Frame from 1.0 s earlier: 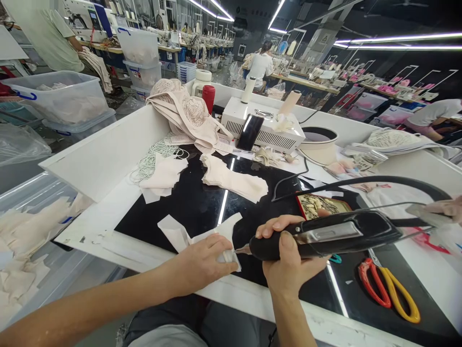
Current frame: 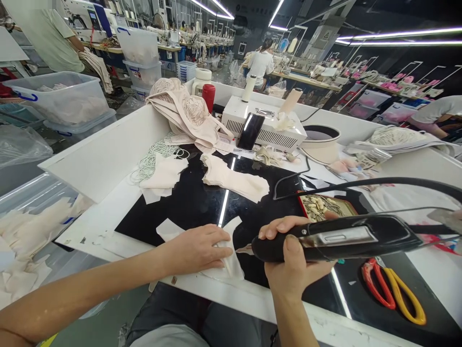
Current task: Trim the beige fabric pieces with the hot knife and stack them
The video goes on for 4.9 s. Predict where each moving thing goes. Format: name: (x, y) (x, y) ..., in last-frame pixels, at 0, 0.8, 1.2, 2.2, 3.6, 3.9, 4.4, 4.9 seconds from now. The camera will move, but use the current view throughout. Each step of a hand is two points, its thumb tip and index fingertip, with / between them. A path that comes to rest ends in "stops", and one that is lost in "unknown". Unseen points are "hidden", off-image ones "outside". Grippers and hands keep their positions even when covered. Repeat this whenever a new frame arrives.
black hot knife: (332, 238) (321, 233) (319, 234) (308, 224) (336, 221) (338, 209) (369, 220) (369, 220)
beige fabric piece: (204, 246) (207, 259) (218, 261) (218, 262) (219, 260) (218, 259) (229, 249) (209, 237)
left hand: (223, 265)/(230, 253) (233, 282)/(234, 255) (217, 238)/(232, 241) (211, 239)/(226, 246) (222, 236)/(230, 239) (238, 254)/(235, 256) (244, 241)/(241, 244) (203, 222)/(196, 219)
right hand: (283, 229)/(326, 213) (275, 221)/(315, 207) (273, 223)/(313, 210) (268, 214)/(292, 205) (292, 211)/(334, 202) (304, 220)/(326, 202) (223, 264)/(226, 241) (229, 243)/(217, 244)

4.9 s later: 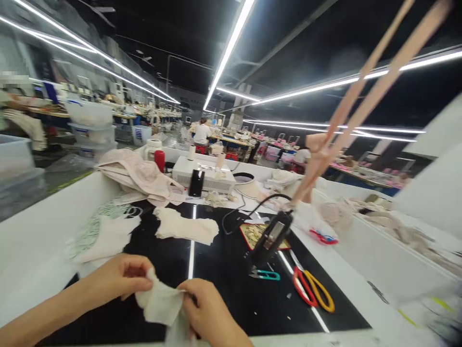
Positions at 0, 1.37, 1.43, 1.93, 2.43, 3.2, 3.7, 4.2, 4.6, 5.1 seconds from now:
beige fabric piece: hidden (113, 244) (112, 244) (109, 251) (83, 256) (136, 303) (140, 318) (139, 345) (163, 293) (164, 310)
left hand: (155, 284)/(148, 285) (111, 236)/(102, 241) (111, 235)/(102, 240) (111, 225)/(110, 236) (95, 229)/(77, 240) (151, 267)/(133, 286) (162, 277)/(148, 298) (163, 292)/(150, 319) (148, 291)/(138, 303) (152, 313)/(147, 323)
right hand: (186, 302)/(173, 310) (190, 268)/(183, 264) (189, 272)/(181, 267) (163, 280)/(159, 283) (144, 301)/(142, 304) (154, 301)/(155, 323) unknown

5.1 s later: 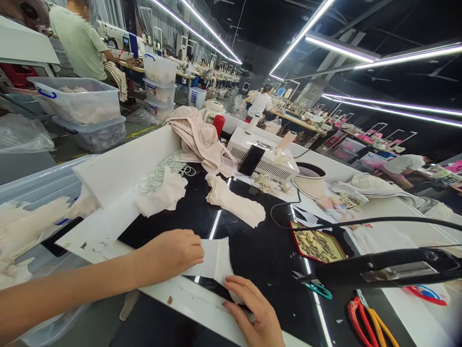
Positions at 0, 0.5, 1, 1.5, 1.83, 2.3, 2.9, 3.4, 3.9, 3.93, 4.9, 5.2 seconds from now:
black hot knife: (386, 270) (386, 270) (342, 240) (295, 218) (298, 219) (298, 221) (298, 219) (302, 219) (300, 221) (300, 221) (298, 220) (321, 231)
beige fabric piece: (209, 261) (194, 263) (195, 265) (193, 264) (193, 263) (193, 263) (191, 263) (190, 263) (190, 264) (190, 263) (189, 263) (196, 257)
left hand: (200, 258)/(196, 264) (223, 275)/(222, 277) (234, 282)/(234, 275) (234, 276)/(237, 274) (232, 272)/(236, 273) (232, 273)/(236, 273) (227, 272)/(235, 274) (224, 271)/(234, 274) (225, 271)/(235, 274) (225, 271)/(235, 274) (225, 271)/(234, 274) (223, 256)/(231, 253)
right hand: (225, 299)/(221, 288) (326, 292)/(337, 277) (306, 237)/(333, 221) (283, 227)/(294, 211) (288, 231)/(297, 214) (285, 233)/(293, 217) (284, 234)/(292, 217) (290, 231)/(298, 217) (283, 232)/(293, 218) (284, 232)/(293, 218) (279, 231)/(288, 218) (303, 239)/(309, 225)

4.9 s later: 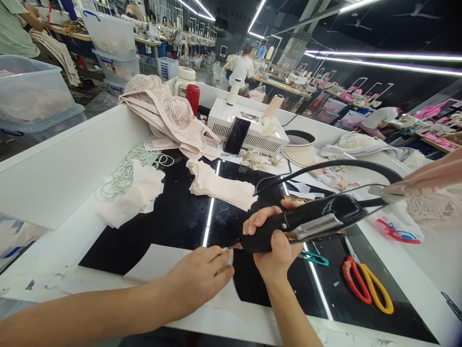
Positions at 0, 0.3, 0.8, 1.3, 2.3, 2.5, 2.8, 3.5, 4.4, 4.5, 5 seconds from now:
black hot knife: (303, 223) (336, 231) (370, 273) (383, 287) (361, 273) (367, 281) (362, 285) (368, 292) (341, 265) (349, 269) (345, 270)
beige fabric piece: (178, 269) (185, 261) (186, 250) (184, 249) (186, 250) (185, 250) (184, 250) stops
left hand: (220, 268)/(229, 269) (215, 251)/(224, 246) (219, 249)/(225, 228) (245, 281)/(242, 286) (242, 279)/(243, 283) (240, 279)/(242, 282) (239, 278)/(243, 281) (222, 268)/(225, 274) stops
right hand: (274, 227)/(283, 206) (305, 234)/(309, 211) (336, 278)/(334, 242) (340, 287)/(345, 254) (320, 276)/(323, 243) (326, 282)/(331, 250) (322, 287)/(326, 253) (327, 292)/(331, 255) (301, 262)/(312, 236) (309, 268)/(318, 239) (309, 269)/(319, 241)

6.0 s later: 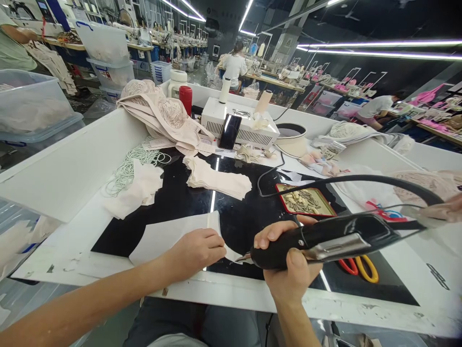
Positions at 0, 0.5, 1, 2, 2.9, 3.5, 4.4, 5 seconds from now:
black hot knife: (321, 242) (316, 239) (319, 218) (299, 215) (294, 221) (293, 226) (307, 227) (312, 234)
beige fabric piece: (180, 237) (181, 236) (203, 241) (197, 253) (195, 256) (196, 256) (204, 253) (200, 254)
left hand: (217, 248)/(220, 257) (220, 249)/(222, 251) (204, 250)/(207, 257) (219, 251)/(226, 244) (218, 257)/(231, 243) (217, 260)/(233, 244) (202, 244)/(211, 247) (207, 233)/(214, 235)
right hand: (288, 245)/(298, 220) (283, 237)/(294, 219) (291, 216)/(302, 204) (272, 217)/(288, 199) (268, 225)/(278, 207) (266, 230)/(276, 210) (274, 229)/(284, 209) (277, 236)/(288, 216)

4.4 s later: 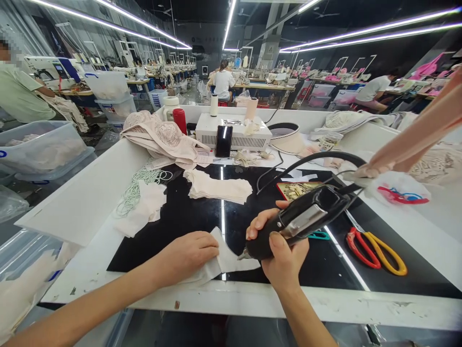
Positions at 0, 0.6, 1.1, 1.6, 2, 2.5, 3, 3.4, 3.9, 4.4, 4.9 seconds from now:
black hot knife: (297, 222) (304, 227) (293, 221) (257, 196) (255, 197) (264, 202) (285, 209) (274, 208) (269, 209) (277, 214) (316, 227)
beige fabric piece: (213, 262) (210, 264) (210, 264) (205, 270) (205, 270) (206, 268) (208, 268) (208, 266) (207, 266) (208, 266) (207, 262)
left hand: (210, 253)/(219, 255) (214, 242)/(221, 243) (208, 246)/(219, 245) (212, 248)/(221, 245) (212, 247)/(220, 244) (211, 247)/(220, 245) (221, 253)/(226, 253) (220, 257)/(226, 253) (218, 258)/(225, 256) (219, 258)/(226, 255) (234, 265)/(240, 262)
right hand: (267, 227)/(276, 207) (272, 234)/(281, 213) (266, 227)/(275, 206) (236, 201)/(248, 187) (235, 201)/(246, 188) (241, 206)/(252, 193) (259, 213)/(271, 198) (251, 212)/(264, 196) (247, 212)/(260, 198) (253, 216)/(265, 201) (285, 231)/(296, 213)

